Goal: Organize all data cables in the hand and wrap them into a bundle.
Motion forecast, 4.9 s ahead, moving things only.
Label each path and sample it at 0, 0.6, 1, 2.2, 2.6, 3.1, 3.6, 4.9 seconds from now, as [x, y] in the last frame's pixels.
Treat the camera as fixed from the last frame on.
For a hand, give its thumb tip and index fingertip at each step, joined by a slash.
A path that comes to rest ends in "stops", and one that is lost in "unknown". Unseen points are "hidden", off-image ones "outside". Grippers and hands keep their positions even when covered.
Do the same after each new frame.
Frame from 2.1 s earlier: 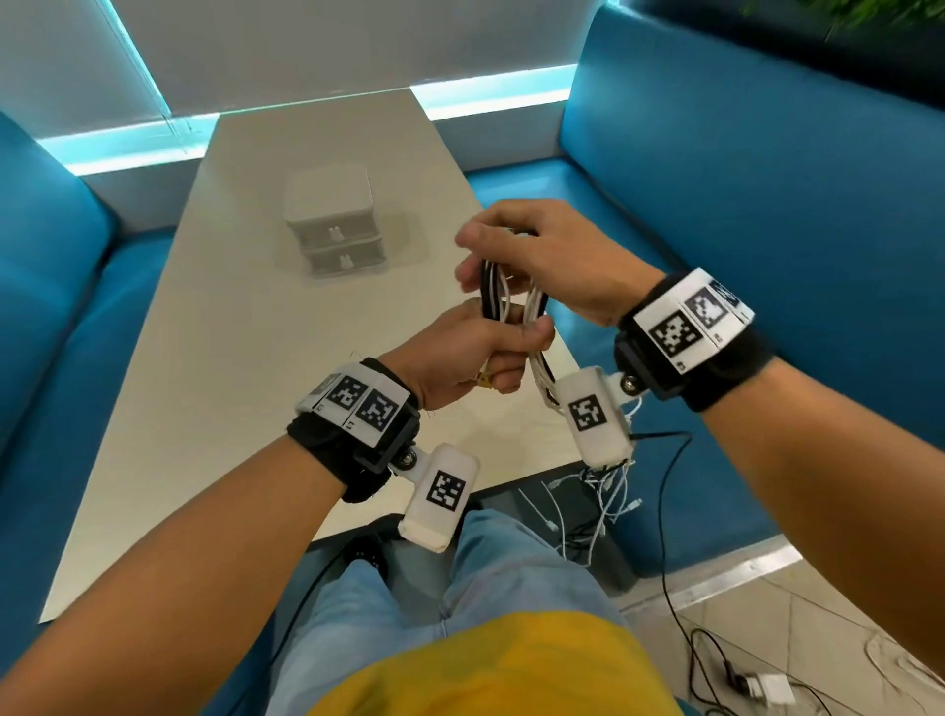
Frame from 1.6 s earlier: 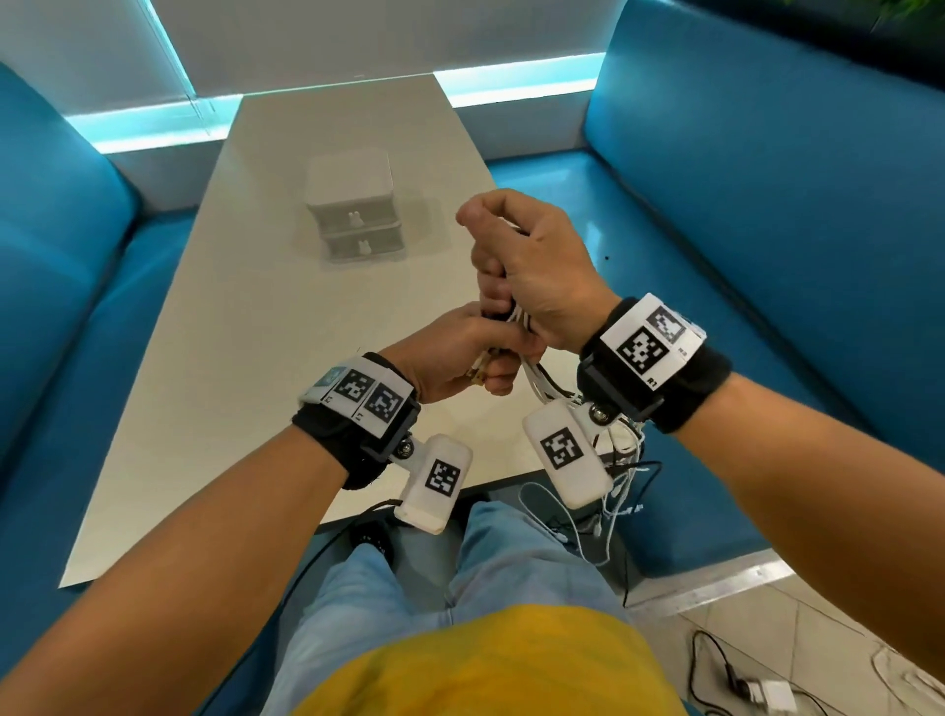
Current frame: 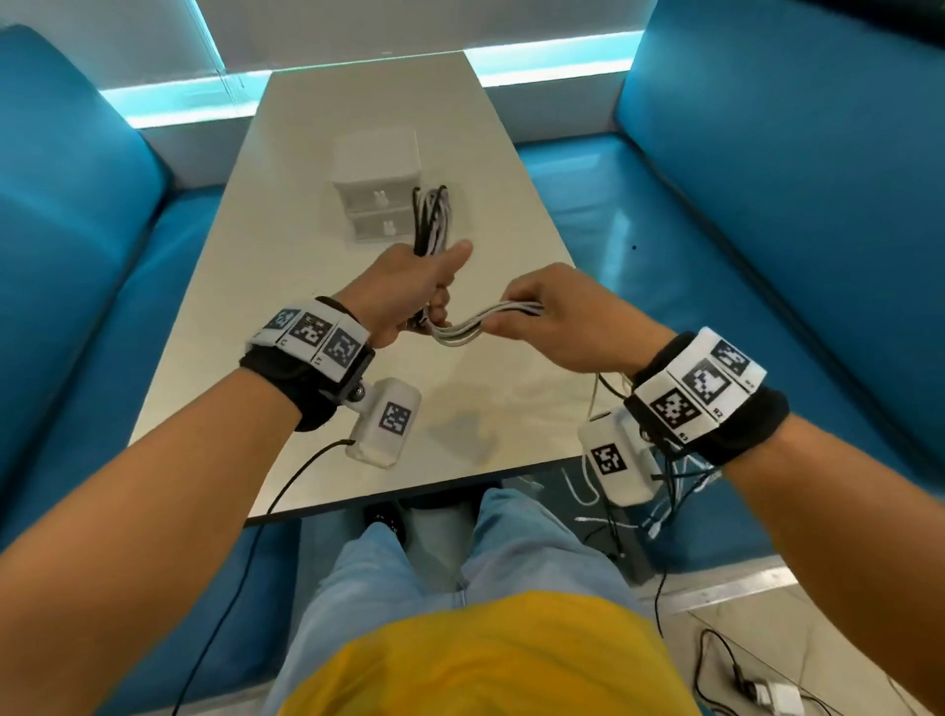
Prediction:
bundle of black and white data cables: [431, 266] [458, 299] [470, 295] [467, 280] [504, 277] [540, 290] [533, 293] [490, 291]
left hand: [475, 242]/[448, 273] [479, 377]/[496, 353] [510, 329]/[508, 341] [508, 302]/[484, 316] [553, 298]/[532, 302] [583, 342]/[542, 348] [595, 365]/[557, 347] [530, 298]/[529, 319]
right hand: [476, 317]/[512, 336] [452, 299]/[463, 308] [460, 293]/[512, 293] [494, 284]/[534, 286] [486, 249]/[542, 224] [501, 246]/[499, 239] [454, 232]/[507, 243] [417, 199]/[451, 242]

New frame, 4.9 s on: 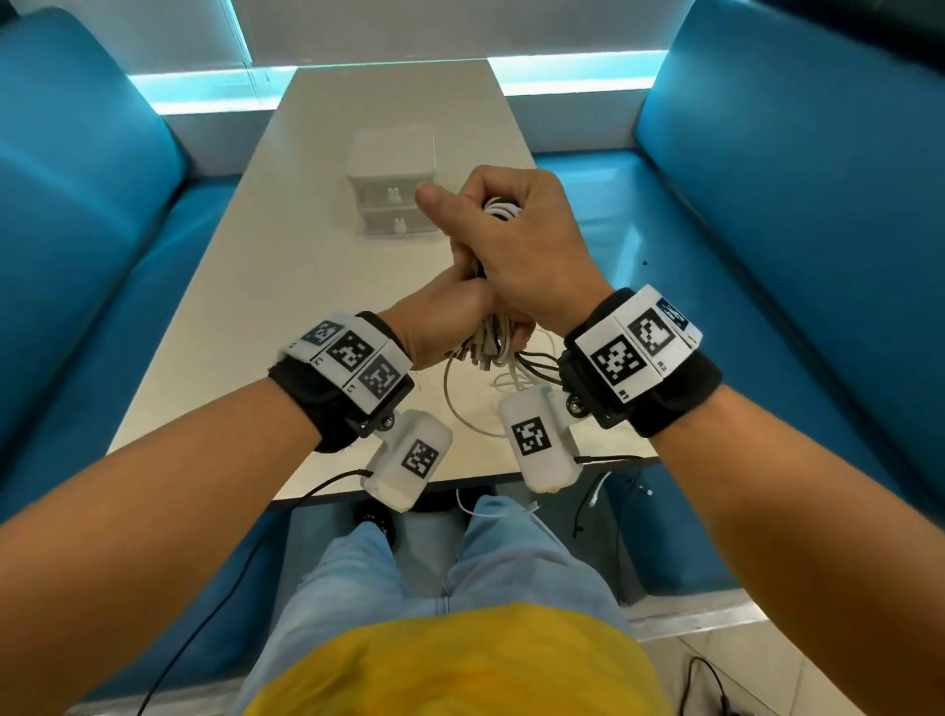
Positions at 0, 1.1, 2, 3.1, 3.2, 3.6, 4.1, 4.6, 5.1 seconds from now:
bundle of black and white data cables: [495, 288] [391, 234] [452, 304] [431, 261] [441, 262] [436, 273] [468, 296] [509, 291] [537, 289]
left hand: [534, 298]/[533, 320] [416, 212]/[418, 240] [503, 304]/[487, 339] [466, 276]/[450, 289] [478, 277]/[464, 290] [467, 303]/[453, 309] [502, 343]/[473, 337] [536, 340]/[538, 328] [551, 331]/[571, 323]
right hand: [426, 189]/[458, 236] [460, 343]/[469, 340] [466, 328]/[476, 336] [555, 283]/[568, 209] [516, 279]/[538, 191] [487, 305]/[511, 304] [496, 266]/[512, 268] [518, 231]/[489, 231] [495, 268]/[491, 265]

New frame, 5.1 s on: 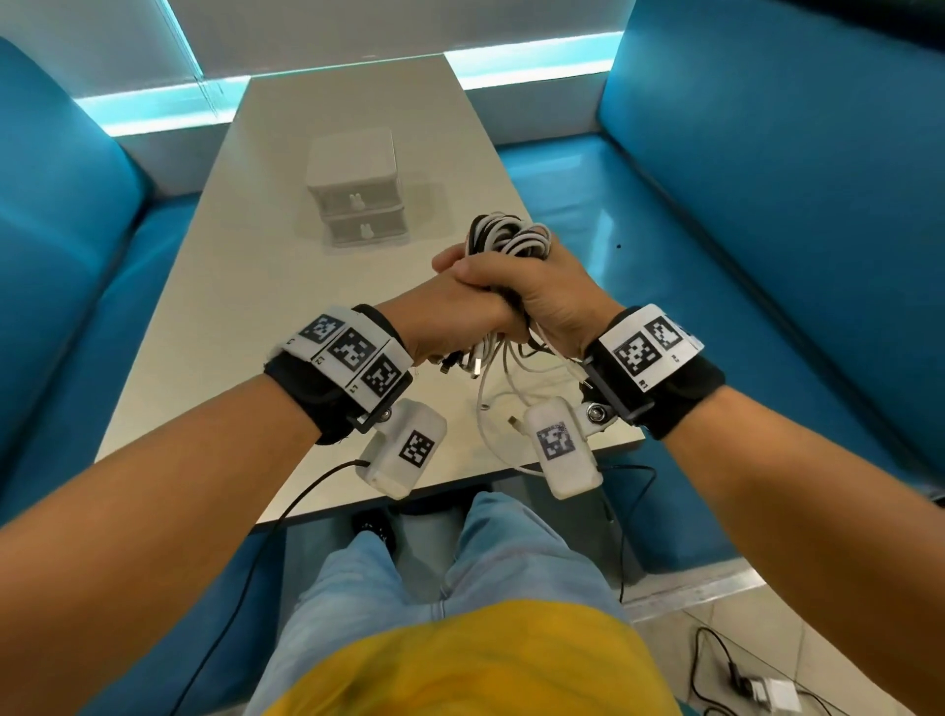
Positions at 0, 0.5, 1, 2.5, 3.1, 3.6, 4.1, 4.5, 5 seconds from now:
bundle of black and white data cables: [499, 288] [488, 267] [476, 275] [454, 299] [479, 288] [431, 241] [404, 226] [396, 247] [385, 250]
left hand: [518, 328]/[537, 319] [507, 289]/[517, 279] [494, 292]/[498, 291] [501, 307]/[497, 313] [524, 323]/[539, 311] [469, 260]/[474, 248] [442, 229]/[453, 225] [420, 247]/[425, 251] [414, 205]/[407, 240]
right hand: [454, 270]/[450, 269] [450, 241]/[453, 201] [433, 249]/[465, 205] [390, 171]/[408, 161] [446, 123]/[457, 167] [413, 333]/[413, 297] [423, 348]/[434, 321] [468, 339]/[462, 337] [450, 364]/[464, 358]

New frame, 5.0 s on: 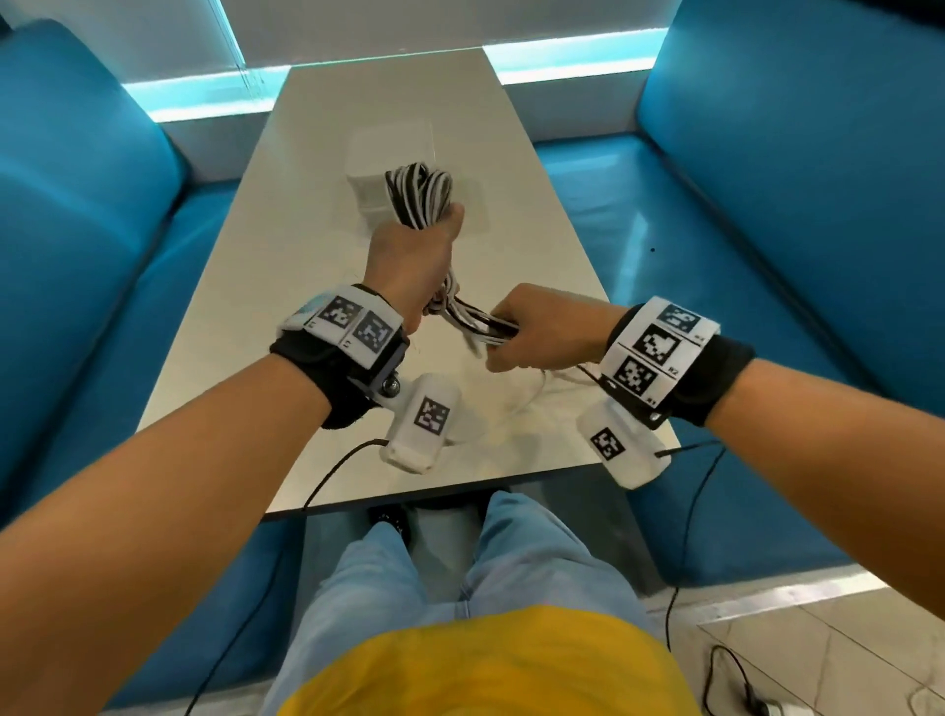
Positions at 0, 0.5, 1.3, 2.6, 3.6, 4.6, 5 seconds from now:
bundle of black and white data cables: [430, 244] [454, 291] [437, 285] [454, 261] [502, 301] [517, 270] [510, 287]
left hand: [461, 199]/[452, 234] [514, 248]/[471, 324] [471, 319]/[469, 314] [478, 295]/[475, 292] [517, 354]/[520, 350] [581, 294]/[573, 262] [559, 342]/[563, 316]
right hand: [488, 362]/[503, 357] [478, 298]/[487, 298] [490, 251]/[512, 263] [494, 249]/[545, 279] [456, 273]/[464, 241] [479, 216]/[501, 193] [479, 223]/[492, 213]

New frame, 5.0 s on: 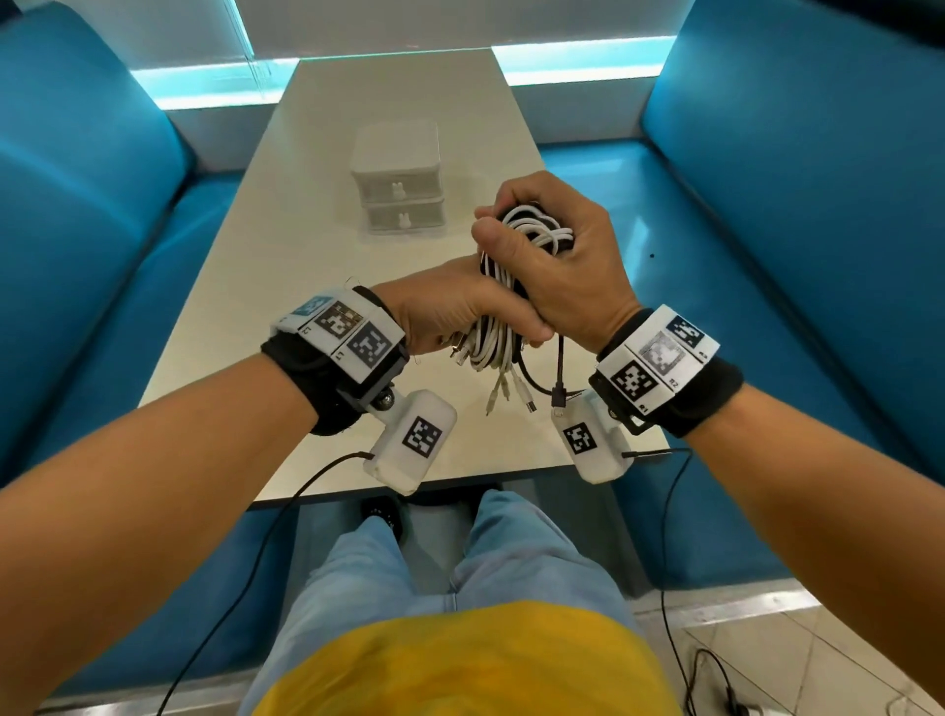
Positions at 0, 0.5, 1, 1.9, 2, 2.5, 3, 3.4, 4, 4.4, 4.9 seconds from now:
bundle of black and white data cables: [508, 286] [512, 270] [507, 277] [423, 251] [394, 221] [366, 229] [376, 238] [365, 237] [411, 244] [434, 272] [445, 270]
left hand: [553, 342]/[558, 316] [544, 316]/[567, 300] [528, 275]/[523, 280] [466, 241]/[466, 255] [434, 205]/[432, 223] [395, 197]/[406, 222] [407, 204]/[404, 229] [388, 204]/[417, 231] [449, 215]/[429, 246] [487, 262]/[477, 286] [479, 288]/[488, 293]
right hand: [479, 223]/[493, 213] [480, 196]/[497, 198] [465, 192]/[506, 237] [509, 188]/[464, 227] [486, 250]/[455, 298] [454, 289]/[446, 311] [462, 313]/[453, 299] [486, 248]/[478, 273] [436, 253]/[447, 252] [459, 235]/[461, 230] [447, 210]/[452, 193]

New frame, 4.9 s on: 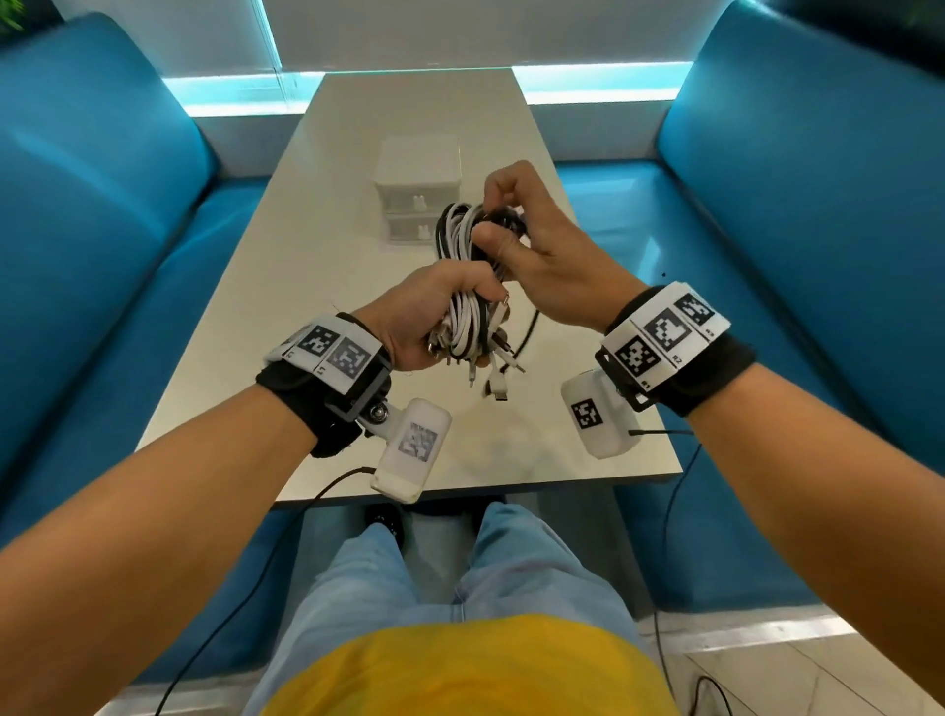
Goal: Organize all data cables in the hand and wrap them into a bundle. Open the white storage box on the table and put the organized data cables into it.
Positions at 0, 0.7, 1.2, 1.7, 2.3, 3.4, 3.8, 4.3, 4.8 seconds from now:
bundle of black and white data cables: [471, 283] [486, 296] [465, 301] [457, 293] [370, 261] [321, 210] [363, 209] [385, 254] [384, 263]
small white storage box with drawers: [419, 188] [419, 188] [419, 188] [419, 188] [419, 188] [417, 174] [413, 219] [420, 269] [420, 269]
left hand: [503, 302]/[511, 307] [525, 327]/[538, 318] [502, 325]/[509, 318] [487, 312]/[498, 302] [402, 253]/[400, 248] [342, 216]/[337, 215] [375, 221]/[366, 219] [392, 268]/[376, 260] [402, 282]/[384, 267]
right hand: [475, 227]/[481, 210] [456, 201]/[445, 201] [441, 217]/[432, 173] [470, 194]/[436, 196] [447, 330]/[443, 313] [401, 205]/[404, 172] [408, 247]/[398, 215] [449, 287]/[452, 259] [403, 333]/[419, 340]

